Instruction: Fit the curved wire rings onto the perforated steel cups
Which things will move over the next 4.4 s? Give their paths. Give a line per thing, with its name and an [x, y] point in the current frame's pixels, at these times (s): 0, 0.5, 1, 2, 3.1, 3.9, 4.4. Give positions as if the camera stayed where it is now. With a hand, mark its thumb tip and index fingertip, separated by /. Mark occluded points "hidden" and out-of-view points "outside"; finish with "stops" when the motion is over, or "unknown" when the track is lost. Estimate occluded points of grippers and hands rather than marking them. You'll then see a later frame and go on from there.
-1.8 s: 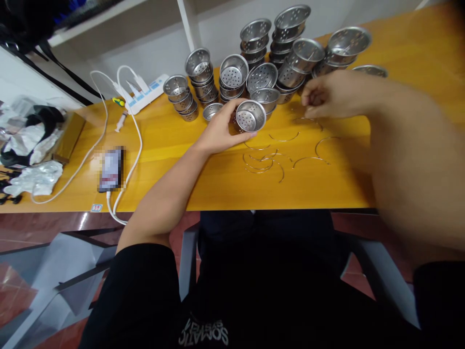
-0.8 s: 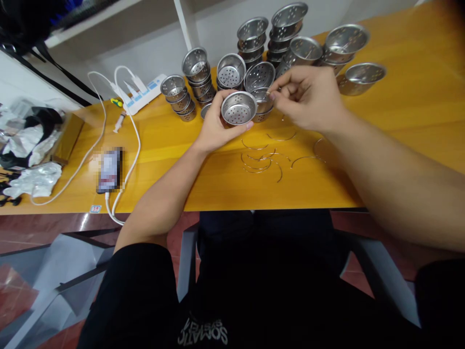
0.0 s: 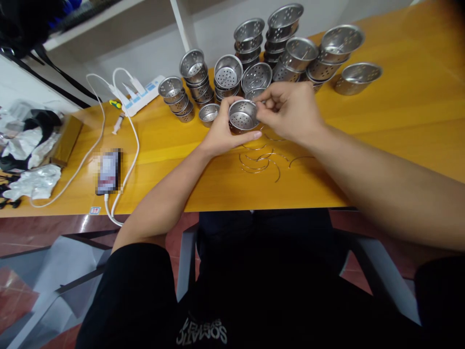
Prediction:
perforated steel cup: [243, 116] [245, 117] [242, 118] [235, 112] [236, 114] [208, 99] [210, 106]
curved wire ring: [254, 102] [251, 106] [245, 119] [244, 109] [238, 117] hidden hidden
left hand: [255, 133]/[243, 93] [256, 135]/[246, 98] [253, 132]/[247, 101] [244, 128]/[237, 92] [251, 127]/[241, 98] [222, 105]/[200, 85] [221, 111]/[207, 93]
right hand: [242, 111]/[251, 110] [240, 112]/[248, 110] [247, 131]/[255, 118] [244, 123]/[250, 111] [244, 131]/[237, 125] [281, 78]/[272, 87] [275, 81]/[272, 88]

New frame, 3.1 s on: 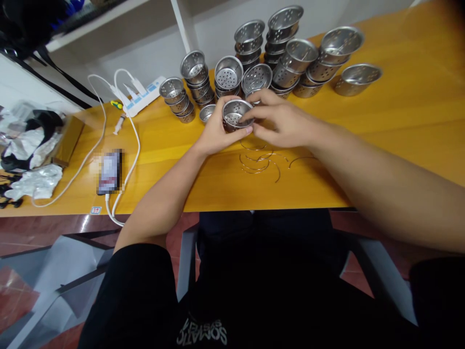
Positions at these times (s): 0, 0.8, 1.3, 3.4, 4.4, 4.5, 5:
perforated steel cup: [236, 114] [208, 100] [209, 107] [202, 105] stops
perforated steel cup: [357, 80] [357, 80] [357, 80] hidden [238, 113] stops
left hand: [251, 127]/[241, 98] [222, 106]/[201, 86] [221, 112]/[207, 94] [243, 122]/[238, 76] [245, 130]/[238, 93] stops
right hand: [244, 131]/[237, 126] [281, 79]/[272, 87] [275, 81]/[272, 89] unknown

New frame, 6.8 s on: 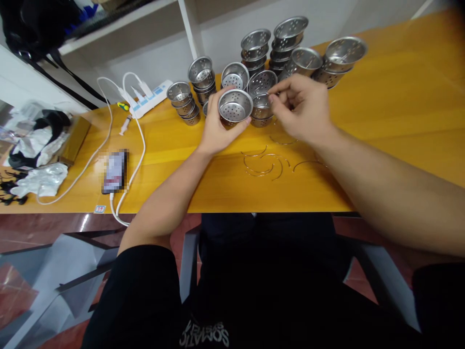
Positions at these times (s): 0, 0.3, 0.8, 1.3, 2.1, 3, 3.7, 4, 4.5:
perforated steel cup: [235, 108] [242, 112] [249, 117] [244, 122] [246, 122] [242, 112] [212, 97] [213, 102] hidden
curved wire ring: [263, 95] [254, 103] [256, 105] [249, 117] [244, 125] [241, 118] hidden hidden hidden
left hand: [246, 129]/[233, 83] [252, 127]/[238, 87] [261, 133]/[248, 95] [257, 132]/[252, 114] [256, 135]/[251, 109] [256, 127]/[244, 90] [223, 106]/[203, 79] [224, 107]/[204, 86] unknown
right hand: [260, 98]/[261, 99] [251, 105]/[251, 108] [245, 110]/[255, 109] [253, 124]/[251, 118] [246, 131]/[255, 123] [249, 132]/[239, 124] [259, 109]/[257, 93] [256, 108]/[253, 101] [260, 107]/[254, 107]

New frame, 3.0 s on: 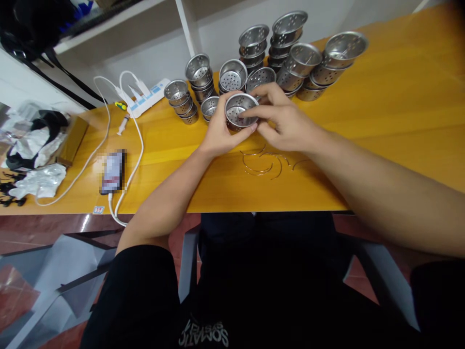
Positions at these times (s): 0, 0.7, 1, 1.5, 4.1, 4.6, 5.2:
perforated steel cup: [240, 111] [210, 96] [211, 101] hidden [212, 101] stops
perforated steel cup: [290, 24] [290, 24] [290, 24] [290, 24] hidden hidden [266, 116]
stack of perforated steel cups: [280, 48] [280, 48] [280, 48] [280, 48] hidden hidden [403, 71]
left hand: [255, 125]/[242, 88] [221, 104]/[201, 77] [222, 106]/[202, 84] unknown
right hand: [248, 130]/[238, 123] [258, 107]/[256, 91] [254, 106]/[251, 99] [258, 105]/[252, 105] unknown

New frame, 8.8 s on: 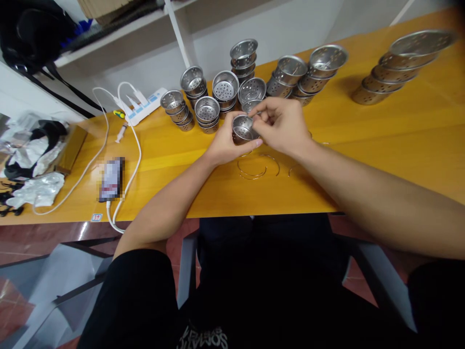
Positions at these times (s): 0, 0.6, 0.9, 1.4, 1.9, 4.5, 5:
curved wire ring: [248, 120] [243, 132] [243, 133] [243, 122] [238, 129] hidden hidden
left hand: [258, 143]/[247, 115] [251, 144]/[245, 119] [248, 143]/[246, 119] [244, 136]/[238, 108] [246, 138]/[238, 112] [242, 143]/[245, 137] [240, 142]/[244, 137]
right hand: [238, 115]/[242, 119] [246, 132]/[251, 129] [245, 136]/[252, 130] [247, 127]/[245, 119] [246, 136]/[239, 131] unknown

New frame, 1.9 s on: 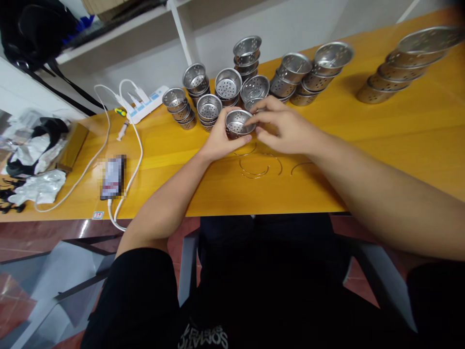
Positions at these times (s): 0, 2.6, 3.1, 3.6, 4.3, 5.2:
perforated steel cup: [429, 42] hidden hidden [324, 58] [256, 122] [239, 117]
curved wire ring: hidden [254, 174] [254, 174] [254, 174] [254, 174] [255, 162]
left hand: [248, 137]/[240, 110] [244, 141]/[247, 135] [242, 140]/[246, 135] [244, 134]/[245, 97] [256, 143]/[253, 102] [249, 133]/[235, 98]

